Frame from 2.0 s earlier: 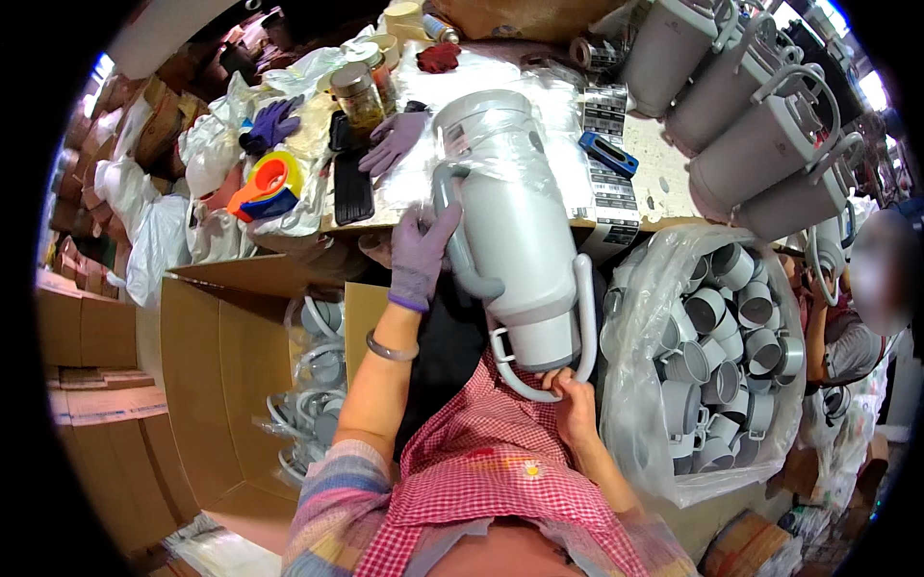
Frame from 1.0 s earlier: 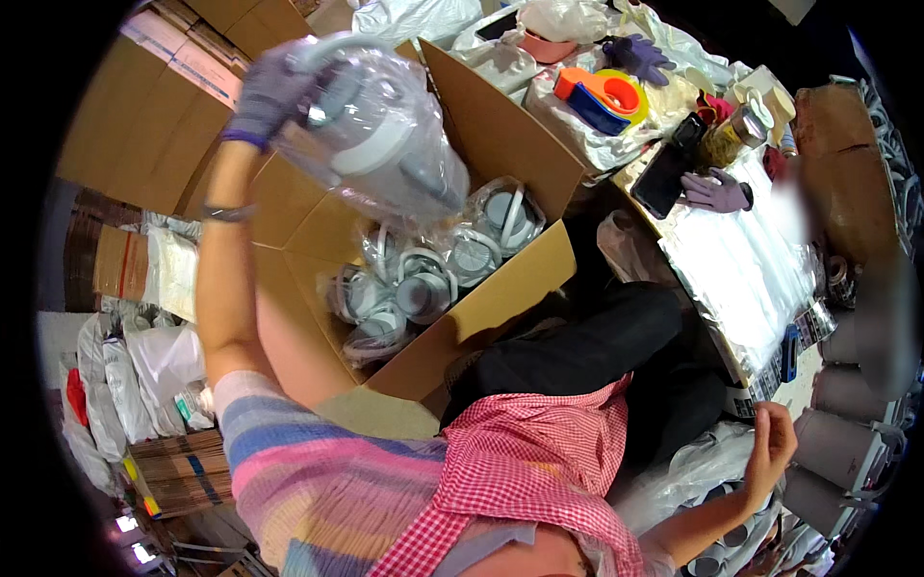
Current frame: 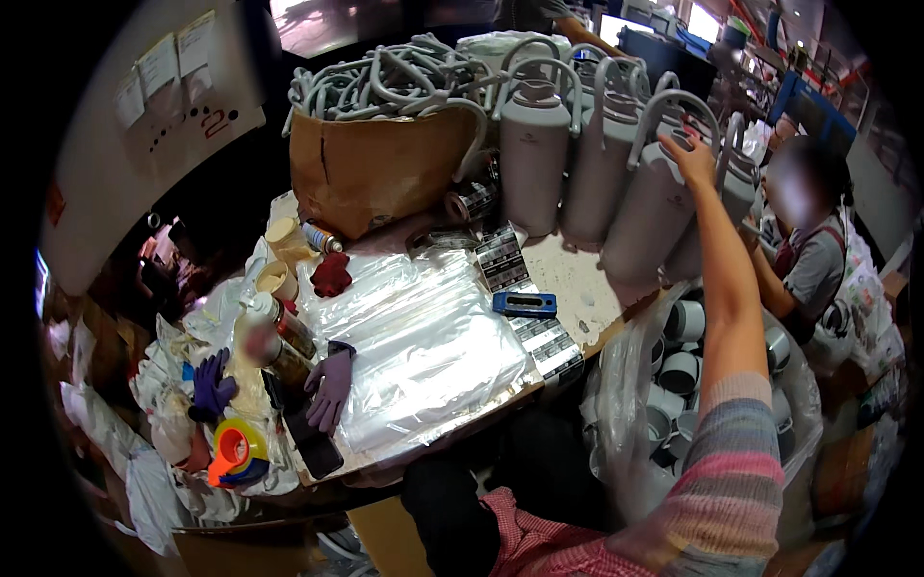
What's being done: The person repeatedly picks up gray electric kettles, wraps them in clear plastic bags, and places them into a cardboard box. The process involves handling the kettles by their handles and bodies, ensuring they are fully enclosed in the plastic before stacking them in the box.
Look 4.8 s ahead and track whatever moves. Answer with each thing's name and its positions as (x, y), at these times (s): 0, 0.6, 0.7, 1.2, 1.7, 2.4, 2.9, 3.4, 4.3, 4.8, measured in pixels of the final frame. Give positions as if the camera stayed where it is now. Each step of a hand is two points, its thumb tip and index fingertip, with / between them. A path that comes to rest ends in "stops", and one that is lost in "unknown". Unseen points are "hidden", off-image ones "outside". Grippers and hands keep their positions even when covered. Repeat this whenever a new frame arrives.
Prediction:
gray kettle: (653, 209) (574, 468) (502, 482) (443, 506) (450, 528) (431, 479) (475, 464) (471, 468) (495, 473) (494, 477)
gray cup lid: hidden hidden hidden (742, 365) (588, 494) (538, 573) (547, 554) (550, 562) (546, 576) outside
black barcode sticker: hidden hidden hidden hidden hidden hidden hidden (579, 377) (484, 454) (480, 458)
left hand: (306, 538)/(280, 528) (425, 478)/(430, 440) (382, 521)/(381, 489) (353, 540)/(364, 533) (376, 565)/(385, 556) (450, 537)/(437, 536) (394, 380)/(398, 380) (393, 392)/(405, 401) (424, 400)/(420, 404) (421, 403)/(417, 407)
right hand: (673, 137)/(689, 147) (713, 477)/(723, 379) (672, 471)/(668, 411) (767, 375)/(765, 357) (609, 448)/(585, 452) (572, 375)/(569, 361) (584, 383)/(578, 374) (594, 397)/(590, 391) (479, 447)/(479, 417) (477, 450)/(480, 418)

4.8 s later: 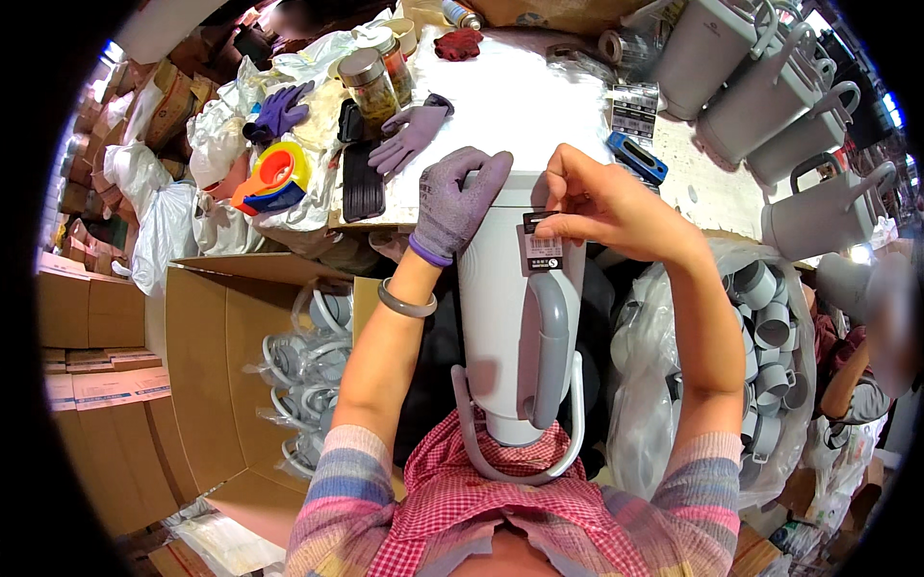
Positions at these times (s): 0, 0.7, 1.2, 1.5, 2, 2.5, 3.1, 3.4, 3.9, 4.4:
gray kettle: (520, 296) (519, 292) (522, 291) (579, 299) (602, 297) (554, 273) (555, 278) (548, 275) (541, 232) (186, 346)
gray cup lid: (514, 427) (514, 428) (517, 427) (523, 420) (511, 394) (515, 404) (518, 399) (521, 396) (596, 387) hidden
black barcode sticker: (543, 241) (536, 240) (538, 238) (613, 271) (663, 294) (552, 220) (547, 228) (526, 215) hidden hidden
clear plastic bag: hidden hidden hidden hidden (512, 166) (523, 114) (560, 189) (549, 246) (541, 232) (197, 355)
left hand: (505, 163)/(495, 170) (499, 164)/(490, 171) (496, 166)/(488, 173) (528, 163)/(537, 155) (516, 217)/(509, 209) (502, 101)/(513, 115) (506, 195)/(501, 212) (505, 321)/(487, 297) (569, 288)/(564, 259) (81, 324)/(86, 278)
right hand: (544, 230)/(567, 197) (538, 229)/(563, 199) (586, 201)/(606, 158) (672, 195)/(627, 201) (727, 232)/(687, 230) (591, 154)/(591, 172) (617, 234)/(613, 226) (579, 395)/(598, 350) (601, 424)/(615, 427) (915, 268)/(908, 204)

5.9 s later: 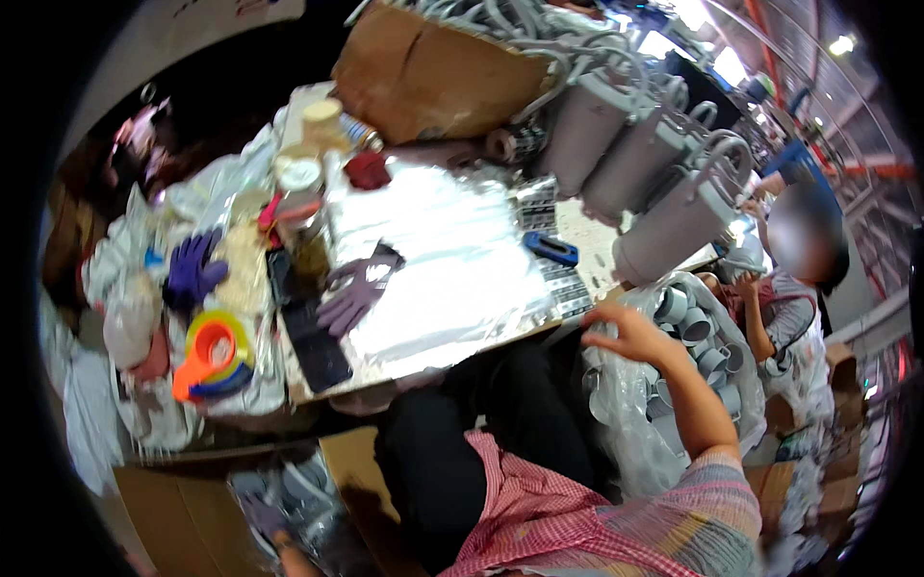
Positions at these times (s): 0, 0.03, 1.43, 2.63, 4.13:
gray kettle: (310, 531) (326, 520) hidden hidden hidden
gray kettle: (674, 231) (674, 231) (491, 469) (415, 485) (511, 404)
gray cup lid: hidden hidden (703, 411) (561, 463) (581, 489)
clear plastic bag: (310, 531) (326, 520) hidden hidden hidden
left hand: (271, 500)/(246, 494) (277, 503)/(252, 493) (388, 486)/(393, 486) (360, 505)/(369, 516) (476, 318)/(471, 319)
right hand: (589, 342)/(589, 323) (613, 318)/(615, 300) (694, 408)/(698, 395) (595, 426)/(569, 431) (611, 345)/(615, 342)

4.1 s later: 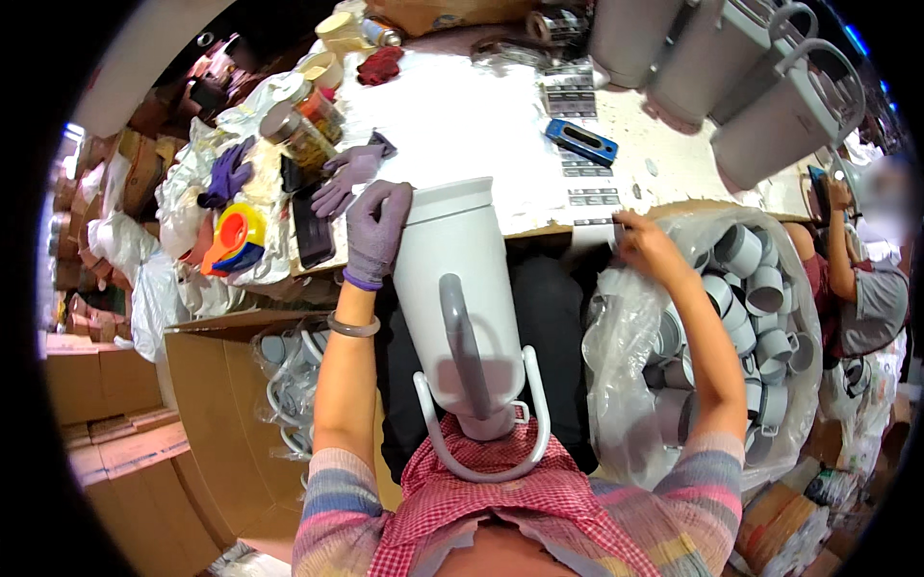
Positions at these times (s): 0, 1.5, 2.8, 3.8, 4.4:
gray kettle: (459, 296) (424, 346) (533, 319) (470, 277) (451, 296)
gray cup lid: (488, 421) (447, 454) hidden (456, 402) (465, 423)
black barcode sticker: (599, 225) (430, 300) (544, 330) (441, 224) (397, 249)
clear plastic bag: hidden hidden (442, 173) (456, 117) (467, 248)
left hand: (406, 194)/(406, 196) (419, 218)/(411, 214) (451, 213)/(455, 180) (332, 149)/(354, 146) (426, 342)/(398, 296)
right hand: (625, 250)/(629, 247) (442, 273)/(457, 261) (688, 247)/(625, 249) (578, 122)/(581, 115) (528, 405)/(523, 386)

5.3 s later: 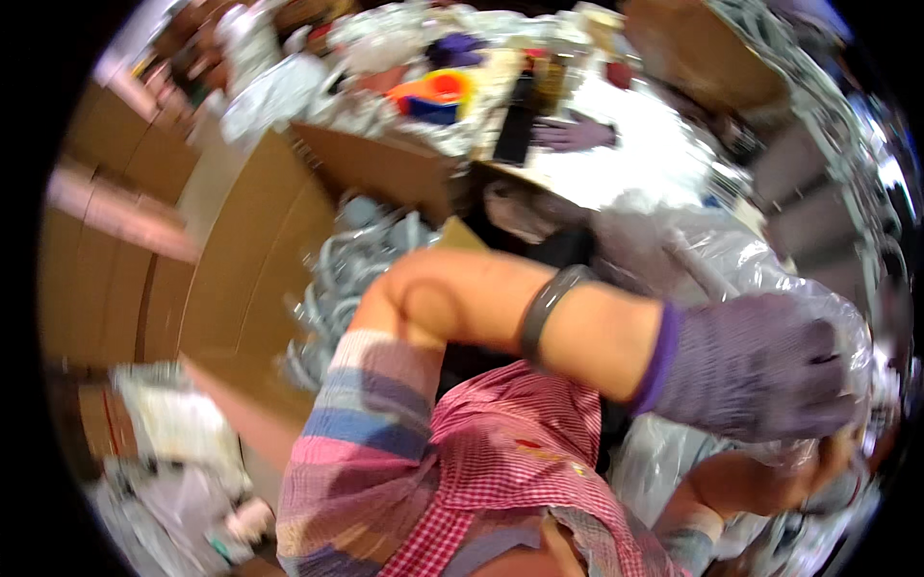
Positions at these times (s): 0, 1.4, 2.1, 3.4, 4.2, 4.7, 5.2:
gray kettle: (700, 281) (235, 326) hidden hidden hidden hidden hidden
gray kettle: (839, 301) (839, 301) (839, 301) (670, 299) (576, 304) (516, 321) (554, 198)
gray cup lid: hidden hidden hidden hidden (658, 393) (623, 417) (617, 349)
clear plastic bag: (707, 274) (242, 324) hidden hidden hidden hidden hidden
left hand: (775, 418)/(809, 391) (206, 317)/(201, 320) (320, 276)/(312, 265) (706, 259)/(683, 163) (510, 237)/(501, 222) (481, 255)/(473, 264) (528, 228)/(530, 214)
right hand: (749, 377)/(765, 348) (585, 196)/(589, 176) (762, 322)/(773, 316) (770, 418)/(779, 370) (704, 379)/(672, 347) (674, 368)/(646, 365) (604, 347)/(604, 337)

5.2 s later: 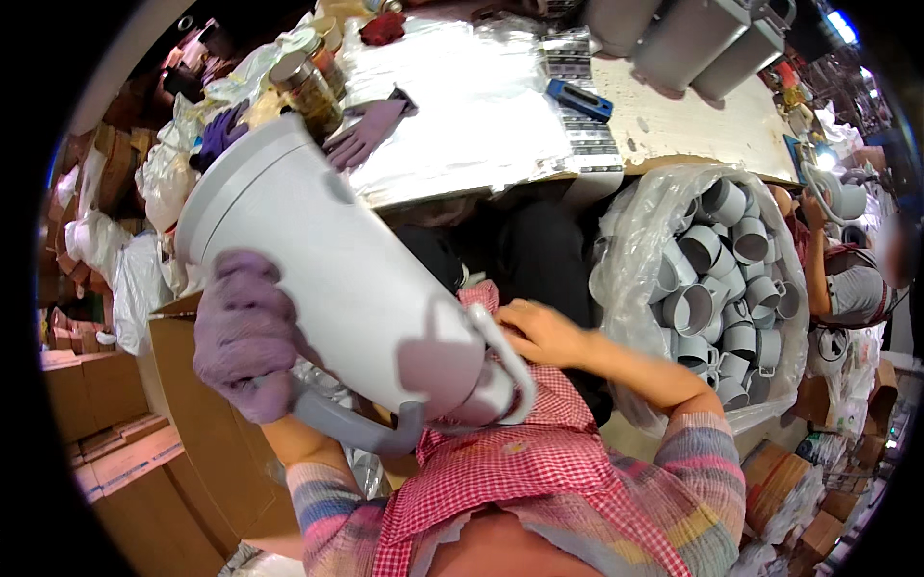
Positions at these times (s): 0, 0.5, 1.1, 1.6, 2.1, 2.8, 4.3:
gray kettle: (332, 274) (475, 228) (474, 226) (471, 234) (480, 237) (476, 244) (504, 210)
gray cup lid: (484, 392) (491, 376) (501, 370) (501, 374) (498, 379) (487, 380) (521, 345)
black barcode sticker: hidden (609, 184) (602, 178) (605, 170) (586, 180) (486, 175) (467, 164)
clear plastic bag: hidden hidden hidden hidden hidden (464, 71) (458, 53)
left hand: (310, 356)/(300, 343) (509, 208)/(502, 194) (441, 129)/(431, 110) (443, 135)/(431, 116) (451, 119)/(449, 112) (444, 127)/(443, 110) (443, 56)/(446, 57)
right hand: (520, 326)/(516, 313) (625, 202)/(613, 182) (599, 179)/(598, 170) (603, 177)/(602, 164) (601, 170)/(596, 156) (484, 164)/(509, 132) (491, 79)/(501, 81)

